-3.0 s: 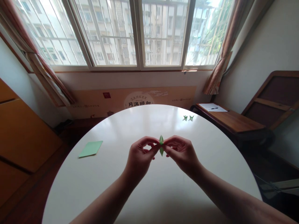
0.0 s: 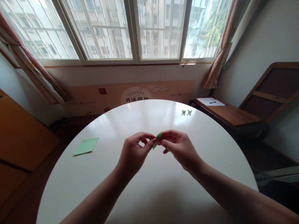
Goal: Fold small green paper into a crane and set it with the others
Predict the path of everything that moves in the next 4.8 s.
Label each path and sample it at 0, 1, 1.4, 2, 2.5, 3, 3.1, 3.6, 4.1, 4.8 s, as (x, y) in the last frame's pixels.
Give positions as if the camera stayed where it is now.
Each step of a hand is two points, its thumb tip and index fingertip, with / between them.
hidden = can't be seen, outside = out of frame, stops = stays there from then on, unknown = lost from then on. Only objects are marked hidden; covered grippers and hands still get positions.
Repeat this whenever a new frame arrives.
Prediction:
left hand: (156, 140)/(156, 140) (157, 139)/(156, 139) (156, 140)/(156, 139) (155, 139)/(156, 138) (158, 140)/(161, 137) (157, 137)/(156, 140) (155, 136)/(154, 140) (156, 137)/(154, 134) (157, 141)/(158, 142) (160, 142)/(152, 142)

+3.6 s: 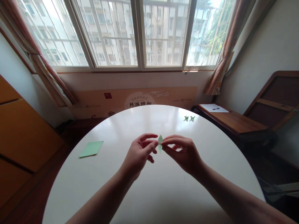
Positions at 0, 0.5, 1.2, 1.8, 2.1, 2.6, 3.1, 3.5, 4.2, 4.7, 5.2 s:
left hand: (161, 142)/(158, 139) (162, 145)/(162, 146) (165, 146)/(157, 146) (160, 145)/(161, 142) (158, 145)/(162, 141) (159, 146)/(162, 144) (159, 146)/(162, 143) (160, 144)/(161, 141) (159, 146)/(161, 145) stops
right hand: (162, 147)/(160, 147) (162, 149)/(162, 148) (160, 150)/(166, 146) (160, 146)/(160, 141) (159, 146)/(160, 147) stops

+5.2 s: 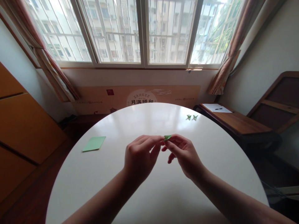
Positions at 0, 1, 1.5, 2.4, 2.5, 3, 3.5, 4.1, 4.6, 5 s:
small green folded paper: (167, 138) (168, 140) (170, 143) (168, 140) (168, 140) (169, 144) (167, 141) (165, 137) (169, 145) (170, 144)
left hand: (161, 143)/(165, 141) (164, 144)/(166, 144) (163, 146)/(168, 145) (164, 142)/(166, 142) (163, 143)/(167, 139) (165, 145)/(168, 145) (164, 143)/(166, 145) (167, 143)/(166, 142) (161, 144)/(166, 145) (163, 145)/(167, 145)
right hand: (164, 142)/(163, 143) (165, 145)/(165, 143) (166, 146)/(166, 144) (168, 145)/(168, 146) (168, 145)/(168, 147) (169, 146)/(168, 149) (169, 146)/(169, 148) (167, 143)/(170, 136) (167, 148)/(167, 143) (169, 147)/(169, 146)

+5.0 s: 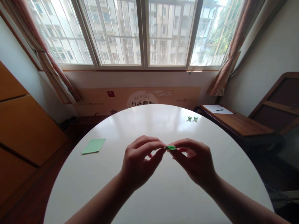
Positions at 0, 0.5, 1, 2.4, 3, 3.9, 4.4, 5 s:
small green folded paper: (171, 147) (165, 141) (167, 143) (164, 149) (162, 150) (162, 150) (164, 145) (163, 147)
left hand: (163, 148)/(167, 149) (165, 145)/(166, 148) (164, 148)/(166, 147) (158, 150)/(161, 154) (159, 148)/(160, 153) (160, 148)/(159, 151) (163, 147)/(163, 149) (161, 147)/(162, 149)
right hand: (169, 151)/(169, 150) (164, 152)/(164, 144) (167, 147)/(166, 147) (163, 144)/(162, 150) (161, 148)/(159, 152) (162, 152)/(162, 155) (163, 149)/(163, 151) (164, 148)/(163, 153)

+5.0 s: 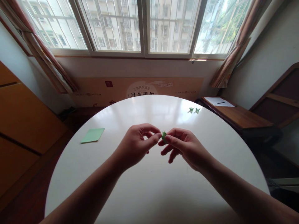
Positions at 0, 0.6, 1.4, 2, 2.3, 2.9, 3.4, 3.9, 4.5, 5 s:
small green folded paper: (164, 136) (165, 134) (163, 134) (163, 134) (162, 136) (168, 130) (170, 131) (169, 131) (167, 131) (165, 128)
left hand: (162, 136)/(162, 138) (166, 139)/(163, 139) (161, 135)/(162, 137) (160, 136)/(162, 137) (161, 135)/(162, 139) (165, 135)/(166, 134) (165, 136)/(169, 134) (171, 137)/(170, 138) (170, 136)/(168, 141) (166, 133)/(161, 128)
right hand: (165, 137)/(163, 142) (165, 136)/(163, 140) (163, 139)/(161, 137) (162, 140)/(161, 137) (161, 141)/(159, 139) (167, 136)/(165, 132) (168, 135)/(166, 135) (168, 135)/(167, 135) (166, 135)/(166, 137) (165, 134)/(163, 131)

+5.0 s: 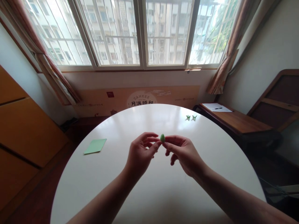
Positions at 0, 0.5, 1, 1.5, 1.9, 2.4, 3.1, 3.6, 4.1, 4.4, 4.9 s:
small green folded paper: (163, 138) (162, 141) (162, 140) (162, 141) (163, 144) (162, 146) (162, 143) (163, 141) (162, 143) stops
left hand: (163, 143)/(159, 138) (163, 146)/(163, 144) (163, 144)/(162, 145) (160, 144)/(163, 147) (161, 145)/(160, 146) (164, 145)/(162, 149) (163, 145)/(162, 150) (163, 146)/(164, 147) (164, 145)/(162, 150) (164, 146)/(163, 152) (164, 145)/(163, 149)
right hand: (162, 144)/(161, 141) (161, 147)/(167, 144) (162, 146)/(165, 145) (164, 141)/(164, 143) (163, 142)/(166, 141) (162, 145)/(162, 143) (161, 146)/(161, 149) stops

